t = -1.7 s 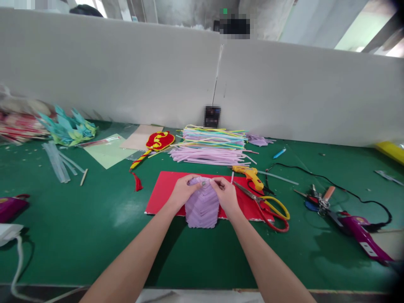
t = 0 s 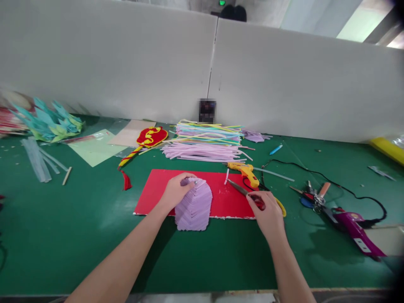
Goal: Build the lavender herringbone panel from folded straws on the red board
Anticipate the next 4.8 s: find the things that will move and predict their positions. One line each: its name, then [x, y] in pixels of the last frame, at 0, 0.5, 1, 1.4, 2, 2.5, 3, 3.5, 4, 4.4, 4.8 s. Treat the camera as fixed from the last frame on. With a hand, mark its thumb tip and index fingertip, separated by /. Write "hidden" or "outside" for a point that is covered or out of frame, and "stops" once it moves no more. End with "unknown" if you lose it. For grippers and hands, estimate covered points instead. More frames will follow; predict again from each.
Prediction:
lavender herringbone panel: [193, 205] [193, 205] [193, 205] [193, 206] [194, 205] [194, 206] [194, 205] [195, 206] [199, 205] [203, 211] [202, 213]
red and yellow handled scissors: [255, 199] [254, 198] [260, 204] [292, 199] [285, 205] stops
yellow hot glue gun: [246, 171] [246, 171] [246, 171] [246, 171] [243, 169] [243, 169] [250, 154] [249, 156] [232, 168] [221, 174] [220, 175]
left hand: [194, 183]/[196, 178] [193, 183]/[196, 178] [193, 183]/[196, 179] [193, 183]/[196, 179] [193, 184]/[196, 179] [194, 183]/[197, 179] [195, 183]/[198, 179] [195, 184]/[198, 179] [197, 183]/[199, 178] [204, 187]/[204, 180] [205, 187]/[204, 181]
right hand: [249, 197]/[250, 195] [249, 197]/[250, 195] [255, 205]/[255, 196] [283, 192]/[286, 194] [247, 172]/[253, 176] [247, 172]/[249, 175] [254, 166]/[254, 160] [242, 168]/[251, 165] [227, 180]/[233, 175] [212, 187]/[216, 179] [212, 188]/[217, 180]

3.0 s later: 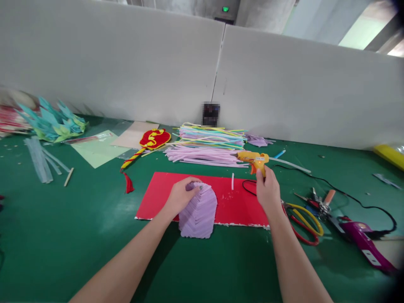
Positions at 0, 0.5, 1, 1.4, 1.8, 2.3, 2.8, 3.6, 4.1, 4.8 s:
lavender herringbone panel: [198, 210] [198, 212] [203, 211] [207, 217] [206, 219] [206, 218] [206, 218] [204, 208] stops
yellow hot glue gun: [256, 160] [255, 162] [237, 174] [226, 180] [225, 180] [225, 178] [224, 179] [253, 168] [245, 173] [249, 168]
left hand: [199, 187]/[201, 183] [199, 188]/[201, 184] [201, 188]/[203, 182] [209, 192]/[208, 185] [210, 193]/[208, 185] [209, 192]/[208, 185] [209, 191]/[208, 185] [198, 181]/[199, 172] [196, 185]/[199, 177] [202, 184]/[206, 175]
right hand: [260, 172]/[259, 166] [247, 173]/[256, 171] [231, 186]/[237, 180] [217, 192]/[221, 184] [217, 194]/[221, 186] [217, 192]/[220, 185] [218, 192]/[221, 187] [243, 180]/[250, 175] [241, 181]/[245, 180] [239, 179]/[248, 177]

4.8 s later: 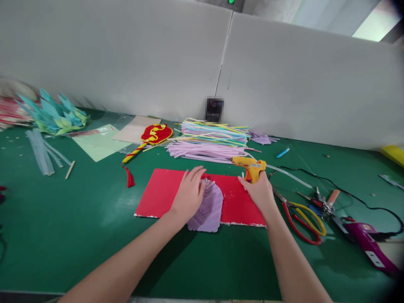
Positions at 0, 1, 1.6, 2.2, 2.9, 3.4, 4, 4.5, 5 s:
yellow hot glue gun: [252, 166] [236, 174] [236, 176] [238, 177] [235, 181] stops
left hand: [204, 181]/[207, 171] [205, 206]/[211, 190] [208, 210]/[211, 188] [203, 204]/[207, 190] [201, 199]/[207, 194] stops
right hand: [241, 177]/[251, 175] [233, 185]/[241, 186] [233, 187]/[242, 186] [235, 189]/[244, 189] [235, 195]/[243, 193] [236, 196]/[240, 195] [239, 196]/[240, 195] [240, 197]/[240, 192] [241, 196]/[240, 191]

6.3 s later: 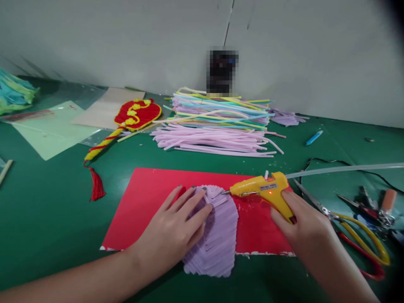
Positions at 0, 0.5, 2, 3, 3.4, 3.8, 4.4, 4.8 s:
yellow hot glue gun: [266, 188] [268, 186] [276, 173] stops
right hand: [274, 207]/[272, 194] [274, 207]/[274, 194] [226, 205]/[218, 203] [231, 196]/[222, 196] [232, 194]/[222, 194] [232, 194]/[221, 194] [234, 194]/[223, 190] [236, 214]/[224, 200]

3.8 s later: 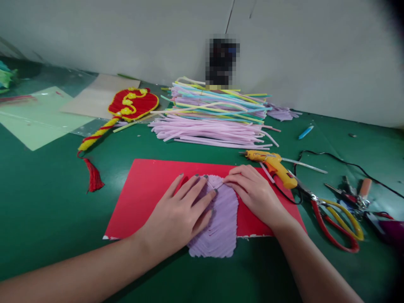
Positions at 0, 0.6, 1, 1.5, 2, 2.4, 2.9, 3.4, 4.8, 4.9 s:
left hand: [208, 208]/[216, 194] [209, 209]/[216, 193] [209, 210]/[215, 193] [210, 209]/[215, 192] [209, 209]/[214, 194] [208, 208]/[215, 192] [209, 208]/[216, 194] [209, 208]/[215, 193] [200, 176]/[201, 176] [201, 176]/[202, 177]
right hand: [232, 183]/[223, 183] [235, 183]/[224, 179] [237, 201]/[225, 188] [235, 200]/[223, 188] [233, 200]/[222, 188] [227, 200]/[219, 183] [226, 200]/[218, 184] [226, 200]/[218, 184] [225, 202]/[213, 188] [225, 202]/[214, 188]

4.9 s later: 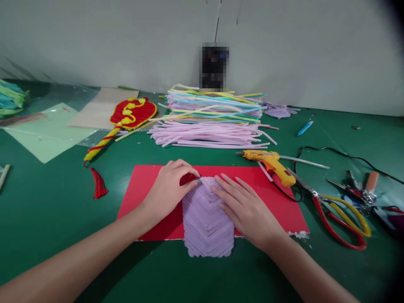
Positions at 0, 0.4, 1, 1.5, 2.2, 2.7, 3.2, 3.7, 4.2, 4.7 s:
left hand: [198, 179]/[200, 179] [200, 178]/[199, 180] [197, 177]/[198, 179] [197, 177]/[200, 174] [218, 227]/[211, 188] unknown
right hand: [223, 203]/[211, 189] [223, 204]/[211, 189] [223, 204]/[210, 188] [220, 206]/[209, 189] [221, 203]/[213, 182] [233, 199]/[222, 182] [231, 197]/[222, 182] [235, 196]/[225, 182] stops

